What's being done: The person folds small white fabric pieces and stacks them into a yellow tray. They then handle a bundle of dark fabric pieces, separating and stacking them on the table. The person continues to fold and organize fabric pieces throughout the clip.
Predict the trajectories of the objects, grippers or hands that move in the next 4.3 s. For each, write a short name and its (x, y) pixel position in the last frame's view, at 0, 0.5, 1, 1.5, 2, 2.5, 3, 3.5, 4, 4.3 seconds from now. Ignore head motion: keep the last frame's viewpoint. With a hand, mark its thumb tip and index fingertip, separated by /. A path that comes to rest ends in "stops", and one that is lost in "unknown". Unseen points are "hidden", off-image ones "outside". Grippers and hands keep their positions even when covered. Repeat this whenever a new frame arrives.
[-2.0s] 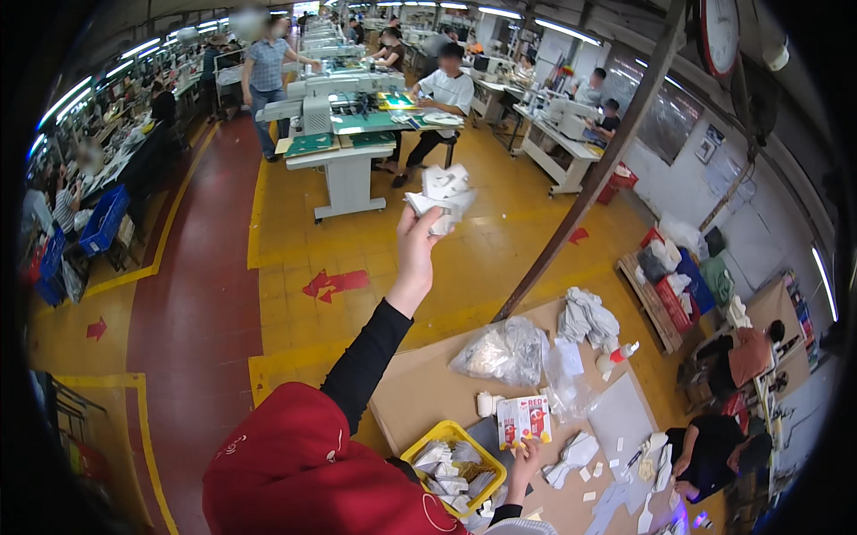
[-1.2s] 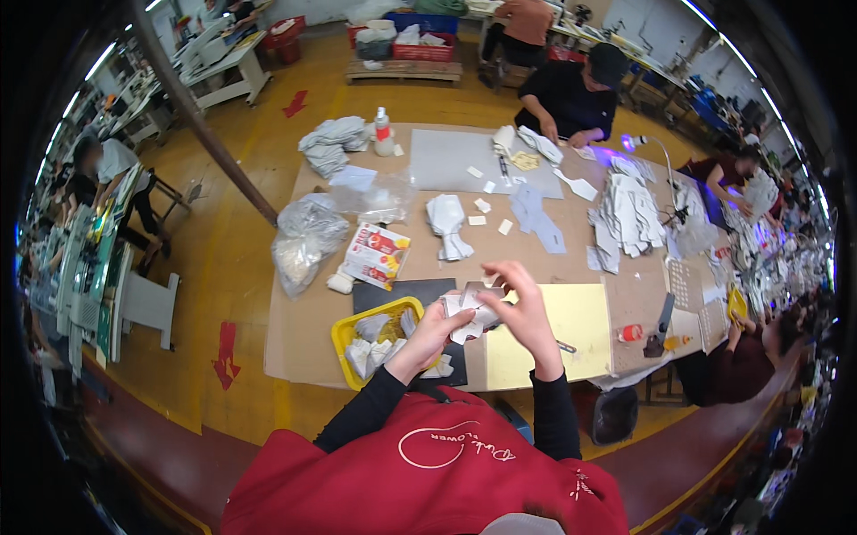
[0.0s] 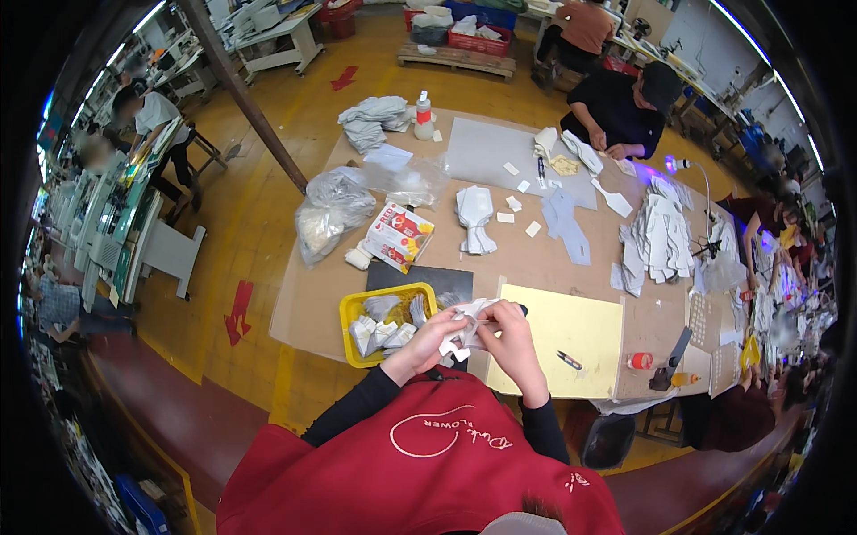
bunch of small white fabric pieces: (467, 328) (475, 313) (457, 340) (466, 332) (470, 325) (481, 324) (475, 316) (480, 328) (452, 346) (450, 347)
left hand: (464, 318)/(474, 308) (456, 310)/(463, 303) (459, 326)/(465, 325) (457, 325)/(466, 319) (454, 312)/(463, 310) (452, 302)/(470, 311) (440, 296)/(468, 303) (459, 314)/(480, 316) (452, 306)/(476, 304) (445, 304)/(465, 300)
right hand: (483, 327)/(486, 317) (508, 316)/(505, 299) (486, 342)/(476, 328) (499, 330)/(499, 323) (502, 328)/(498, 322) (509, 324)/(509, 317) (506, 317)/(509, 308) (501, 322)/(505, 314) (476, 332)/(475, 325) (477, 338)/(472, 324)

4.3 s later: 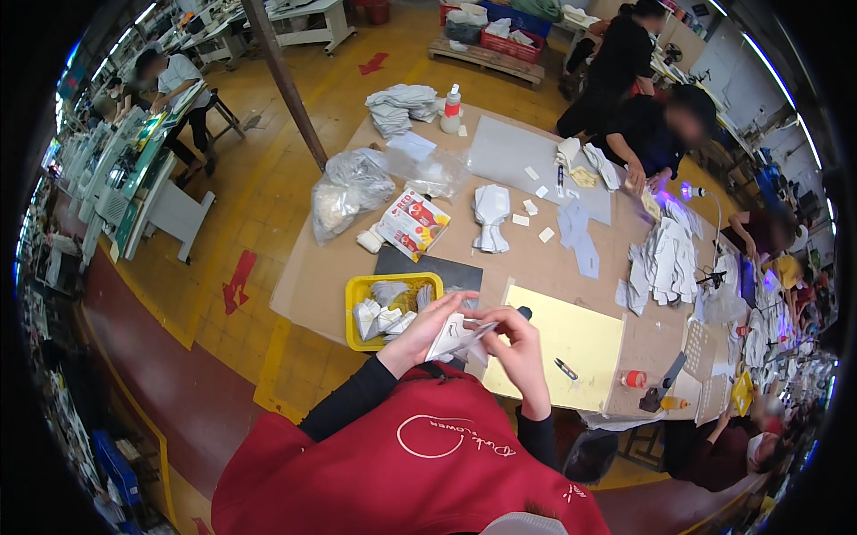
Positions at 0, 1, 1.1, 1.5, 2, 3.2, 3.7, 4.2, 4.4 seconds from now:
bunch of small white fabric pieces: (457, 338) (465, 325) (464, 324) (474, 313) (513, 304) (469, 306) (466, 308) (487, 323) (493, 321)
left hand: (457, 295)/(476, 294) (450, 291)/(465, 271) (449, 289)/(462, 270) (456, 291)/(469, 282) (471, 302)/(478, 285) (453, 288)/(473, 285) (447, 281)/(475, 283) (471, 306)/(483, 299) (468, 300)/(482, 294)
right hand: (485, 333)/(483, 318) (486, 327)/(491, 319) (485, 327)/(490, 317) (490, 325)/(497, 315) (539, 315)/(551, 304) (555, 321)/(566, 308) (563, 320)/(574, 309) (514, 318)/(514, 304) (533, 317)/(534, 303)

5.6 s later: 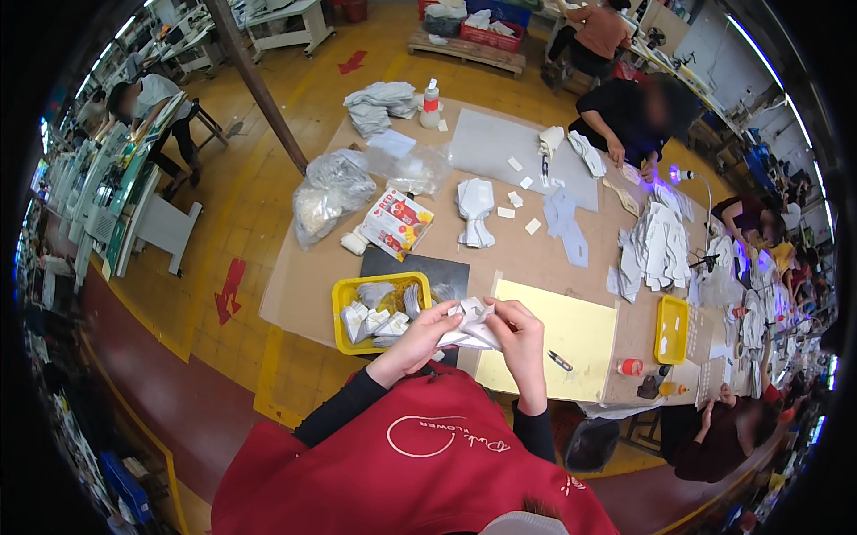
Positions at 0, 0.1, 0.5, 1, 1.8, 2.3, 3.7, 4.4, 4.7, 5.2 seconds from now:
bunch of small white fabric pieces: (470, 326) (471, 320) (462, 319) (460, 312) (453, 301) (447, 301) (436, 350) (439, 343) (430, 343) (454, 323)
left hand: (460, 314)/(473, 303) (457, 310)/(468, 298) (455, 306)/(468, 298) (454, 305)/(463, 294) (441, 296)/(455, 282) (436, 289)/(452, 281) (433, 370)/(440, 361) (433, 361)/(437, 351) (426, 350)/(438, 342) (448, 336)/(461, 313)
right hand: (491, 318)/(490, 303) (496, 316)/(495, 303) (478, 316)/(479, 295) (482, 315)/(485, 301) (452, 312)/(466, 293) (516, 308)/(509, 296) (433, 354)/(445, 328) (432, 356)/(436, 332) (438, 354)/(439, 329) (464, 329)/(458, 307)

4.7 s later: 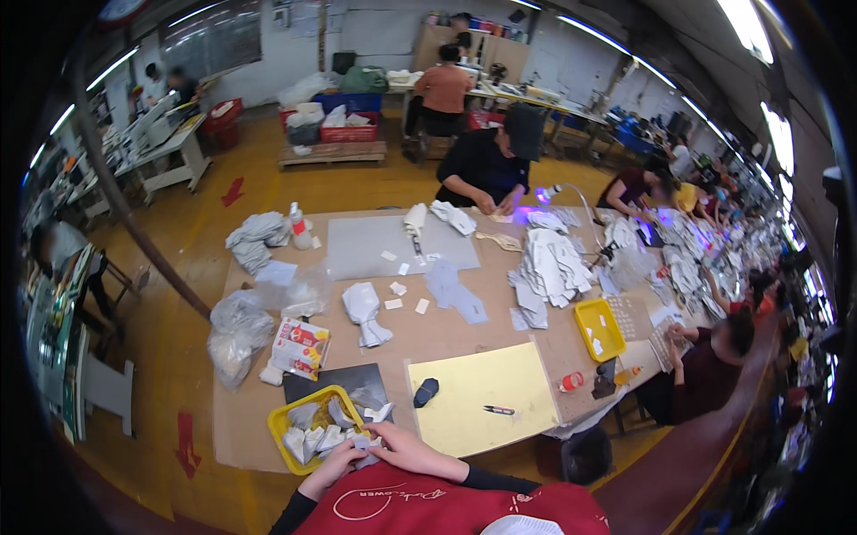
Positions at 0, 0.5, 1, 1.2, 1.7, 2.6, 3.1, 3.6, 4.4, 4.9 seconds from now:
bunch of small white fabric pieces: (363, 443) (371, 420) (389, 408) (389, 405) (393, 410) (389, 420) (335, 437) (318, 438) stops
thin yellow rubber band: hidden hidden hidden hidden hidden hidden hidden hidden (332, 400) (315, 411)
left hand: (363, 450)/(372, 440) (370, 432)/(374, 409) (385, 419)/(390, 414) (388, 412)/(393, 413) (400, 426)/(398, 416) (387, 431)/(391, 423) (338, 443)/(333, 440) (316, 443)/(316, 441) (312, 440)/(313, 433) (315, 440)/(314, 432)
right hand: (371, 450)/(363, 429) (381, 422)/(368, 406) (394, 405)/(382, 386) (395, 406)/(386, 379) (381, 411)/(379, 395) (386, 424)/(378, 416) (361, 402)/(356, 395) (352, 397)/(355, 393) (333, 390)/(333, 395) (333, 402)/(325, 387)

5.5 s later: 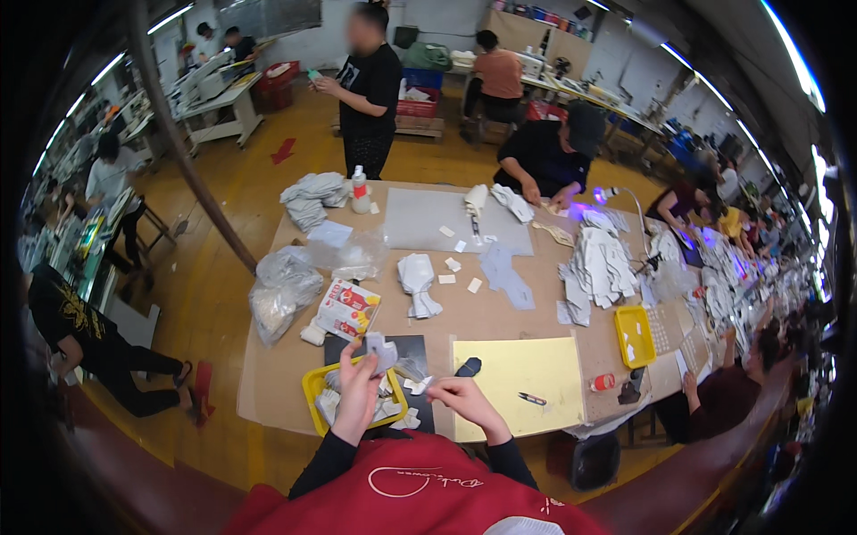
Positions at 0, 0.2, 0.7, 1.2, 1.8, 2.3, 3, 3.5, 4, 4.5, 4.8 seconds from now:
bunch of small white fabric pieces: (380, 353) (393, 355) (401, 394) (400, 365) (392, 361) (361, 352) (404, 362) (409, 390) (400, 388) (406, 389) (418, 376)
thin yellow rubber band: (412, 379) (431, 360) hidden hidden (397, 382) (399, 368) hidden hidden hidden hidden hidden
left hand: (373, 356)/(373, 345) (386, 357)/(388, 347) (414, 392)/(412, 388) (396, 371)/(398, 361) (387, 362)/(391, 359) (361, 355)/(366, 344) (391, 367)/(394, 354) (405, 392)/(407, 382) (402, 389)/(404, 381) (366, 352)/(373, 352) (355, 332)/(366, 336)
right hand: (435, 394)/(431, 396) (480, 367)/(471, 356) (414, 392)/(407, 389) (440, 358)/(420, 341) (410, 397)/(410, 397) (441, 380)/(446, 382) (423, 374)/(412, 371) (412, 394)/(412, 380) (419, 388)/(425, 381) (428, 397)/(432, 389) (436, 390)/(440, 382)

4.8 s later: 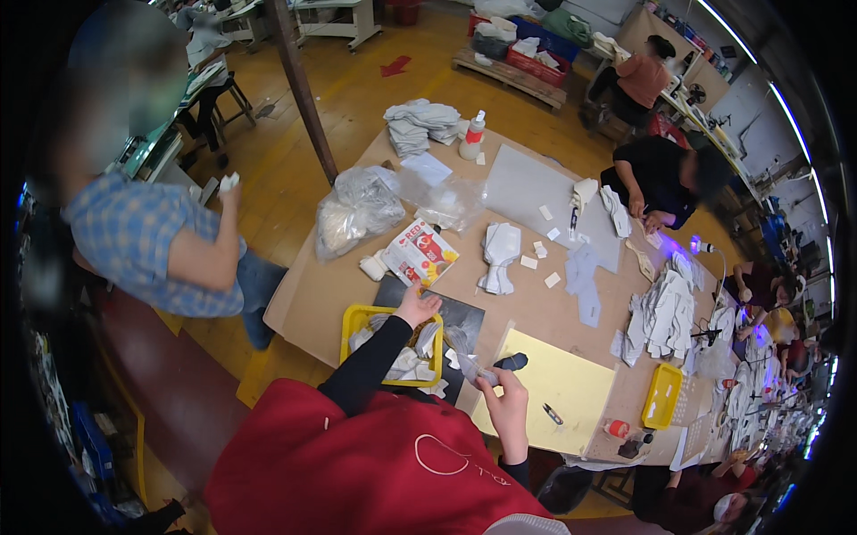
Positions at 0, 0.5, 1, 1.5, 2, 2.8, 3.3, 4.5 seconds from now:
bunch of small white fabric pieces: (478, 372) (464, 382) (427, 338) (434, 344) stops
bundle of dark fabric pieces: (512, 362) (512, 362) (512, 362) (512, 362) (501, 358) (499, 405) (491, 417) (512, 398)
left hand: (414, 278)/(423, 285) (406, 259)/(413, 258) (409, 276)/(414, 270) (437, 372)/(443, 370) (431, 364)/(436, 359) (486, 375)/(500, 366) (486, 374)/(501, 393) (494, 420)/(509, 363)
right hand: (480, 380)/(487, 372) (462, 383)/(466, 376) (433, 330)/(434, 322) (504, 378)/(510, 373) (494, 360)/(515, 346) (488, 408)/(517, 377) (502, 401)/(505, 379) (509, 404)/(529, 361)

